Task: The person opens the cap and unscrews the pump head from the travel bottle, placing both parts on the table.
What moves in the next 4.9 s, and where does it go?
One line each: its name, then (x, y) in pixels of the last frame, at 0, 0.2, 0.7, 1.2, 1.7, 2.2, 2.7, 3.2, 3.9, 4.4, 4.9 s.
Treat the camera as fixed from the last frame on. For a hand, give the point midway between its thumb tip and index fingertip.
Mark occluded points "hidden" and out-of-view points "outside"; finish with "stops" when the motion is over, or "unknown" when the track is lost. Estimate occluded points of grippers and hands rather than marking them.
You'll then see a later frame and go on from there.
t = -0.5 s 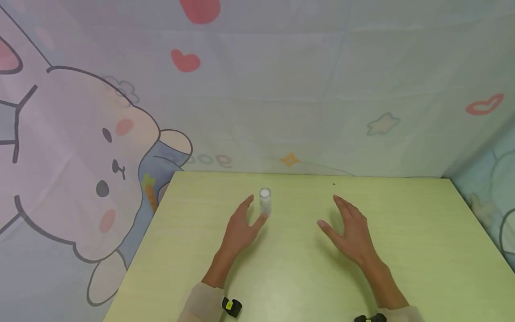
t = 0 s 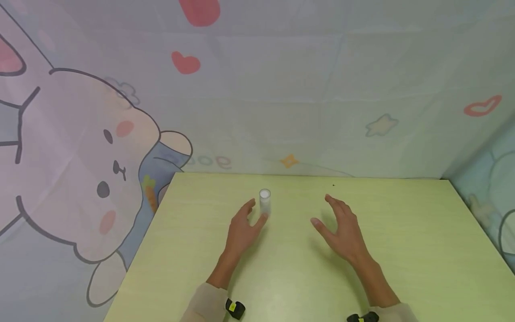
right hand: (314, 205) (310, 205) (301, 204) (290, 200) (282, 197) (275, 196) (271, 199) (267, 201) stops

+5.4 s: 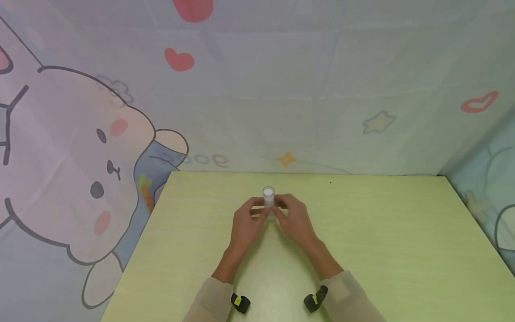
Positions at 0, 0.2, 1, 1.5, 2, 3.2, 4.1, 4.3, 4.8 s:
small white pump bottle: (269, 205) (271, 204) (280, 206) (285, 207) (290, 209) (301, 219) stops
clear plastic cap: (269, 193) (271, 193) (280, 195) (286, 196) (291, 197) (303, 207) stops
left hand: (267, 202) (268, 201) (277, 203) (282, 204) (285, 206) (294, 216) stops
right hand: (270, 201) (270, 201) (279, 203) (284, 204) (289, 207) (299, 216) stops

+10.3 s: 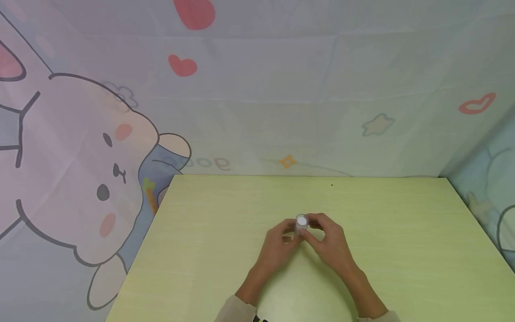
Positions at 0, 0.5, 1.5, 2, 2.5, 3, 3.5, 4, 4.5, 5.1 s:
clear plastic cap: (302, 221) (302, 221) (304, 217) (303, 216) (303, 215) (305, 215) (310, 216) (314, 214) stops
right hand: (297, 221) (297, 221) (298, 217) (298, 217) (297, 216) (299, 216) (304, 216) (308, 215) stops

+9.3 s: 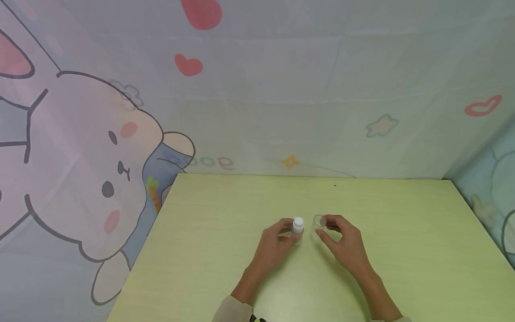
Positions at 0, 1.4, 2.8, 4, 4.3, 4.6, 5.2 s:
clear plastic cap: (319, 222) (317, 226) (317, 229) (315, 234) stops
right hand: (314, 222) (311, 224) (310, 227) (310, 231) stops

